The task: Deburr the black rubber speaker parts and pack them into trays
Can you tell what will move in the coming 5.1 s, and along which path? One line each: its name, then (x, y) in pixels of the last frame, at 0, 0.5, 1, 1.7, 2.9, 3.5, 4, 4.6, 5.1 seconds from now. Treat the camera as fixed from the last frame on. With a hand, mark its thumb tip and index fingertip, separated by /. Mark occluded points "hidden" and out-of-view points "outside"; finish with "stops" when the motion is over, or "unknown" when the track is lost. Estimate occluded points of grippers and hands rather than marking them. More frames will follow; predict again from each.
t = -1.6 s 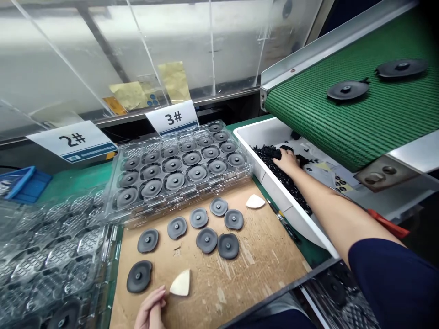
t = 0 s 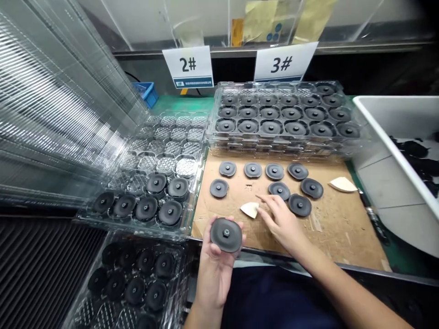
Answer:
black rubber speaker part: (226, 235) (230, 229) (274, 222) (332, 249) outside hidden hidden hidden hidden
black rubber speaker part: outside outside outside outside outside outside outside outside (270, 261)
cream triangular sponge: (250, 209) (253, 216) (272, 227) (302, 244) (272, 216) stops
left hand: (214, 244)/(216, 218) (223, 237)/(224, 214) (283, 248)/(270, 217) (340, 268)/(303, 219) (337, 243)/(345, 250) (349, 255)/(342, 255) (322, 252)/(318, 252) (309, 257)/(305, 245) (266, 257)/(266, 234)
right hand: (257, 210)/(251, 204) (251, 216)/(243, 211) (307, 254)/(281, 237) (307, 242)/(291, 233) outside (422, 244)/outside unknown

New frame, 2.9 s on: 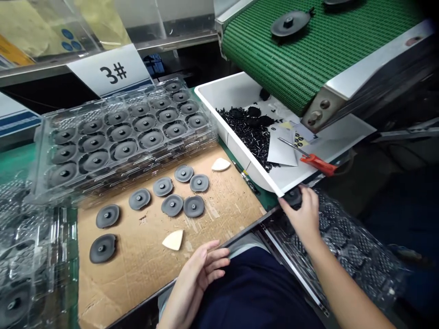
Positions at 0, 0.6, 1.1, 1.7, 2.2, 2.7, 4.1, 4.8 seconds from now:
black rubber speaker part: (290, 24) (290, 24) (290, 24) (226, 79) (161, 314) (117, 311) (151, 291) (132, 314)
cream triangular sponge: (174, 240) (174, 240) (174, 240) (174, 240) (174, 240) (169, 244) (133, 328) (149, 279)
left hand: (206, 246)/(220, 243) (216, 251)/(222, 247) (200, 264)/(208, 257) (163, 302)/(176, 276) outside/(146, 289) outside/(94, 305) outside/(153, 268) unknown
right hand: (281, 198)/(295, 185) (273, 187)/(284, 180) (344, 62)/(334, 36) (206, 130)/(175, 26) outside/(120, 300) (168, 252)/(164, 243) (122, 328)/outside outside

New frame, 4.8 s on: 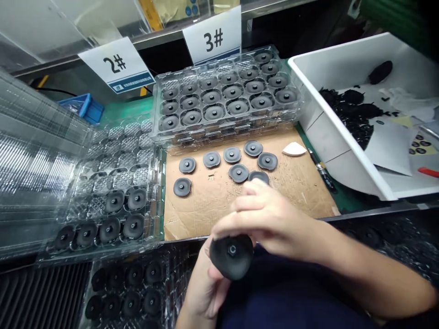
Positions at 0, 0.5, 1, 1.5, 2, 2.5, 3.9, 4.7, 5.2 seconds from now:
black rubber speaker part: (213, 231) (196, 239) (196, 228) (222, 230) (257, 239) (248, 233) hidden hidden (231, 255)
cream triangular sponge: (229, 215) (222, 208) (233, 206) (213, 247) (277, 238) (237, 257) (231, 233) (254, 218) hidden
right hand: (227, 235)/(210, 247) (226, 204)/(218, 196) (231, 209)/(225, 201) (230, 251)/(210, 245) (287, 244)/(268, 237) (259, 254)/(230, 260) (249, 238)/(229, 246) (264, 226)/(238, 233) (233, 232)/(210, 241)

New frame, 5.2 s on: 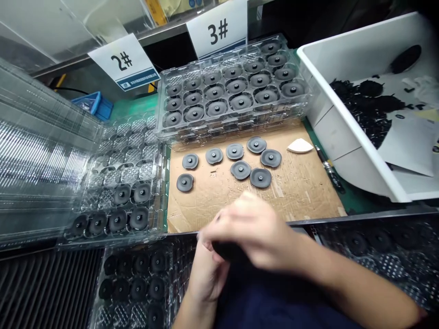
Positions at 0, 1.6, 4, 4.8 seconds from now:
black rubber speaker part: (226, 249) hidden (241, 42) (249, 54)
right hand: (227, 228)/(206, 235) (210, 217)/(195, 220) unknown

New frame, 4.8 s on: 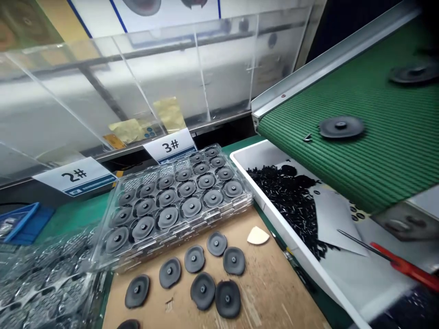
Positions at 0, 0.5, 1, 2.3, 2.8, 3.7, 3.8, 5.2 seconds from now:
black rubber speaker part: (341, 127) (332, 113) (321, 97) outside outside outside outside outside

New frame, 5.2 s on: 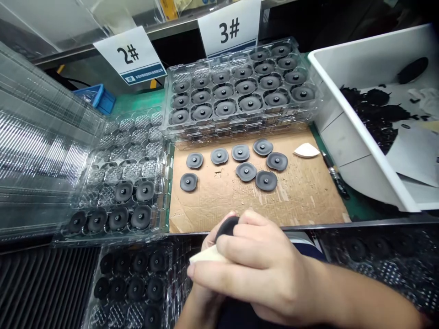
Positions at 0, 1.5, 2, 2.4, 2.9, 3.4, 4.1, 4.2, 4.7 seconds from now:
black rubber speaker part: (227, 229) hidden (227, 240) (218, 238) (207, 236) (197, 226) (207, 223) (205, 229) hidden
cream triangular sponge: (207, 257) hidden hidden hidden (239, 213) (164, 251) (181, 240) (193, 248) (242, 222)

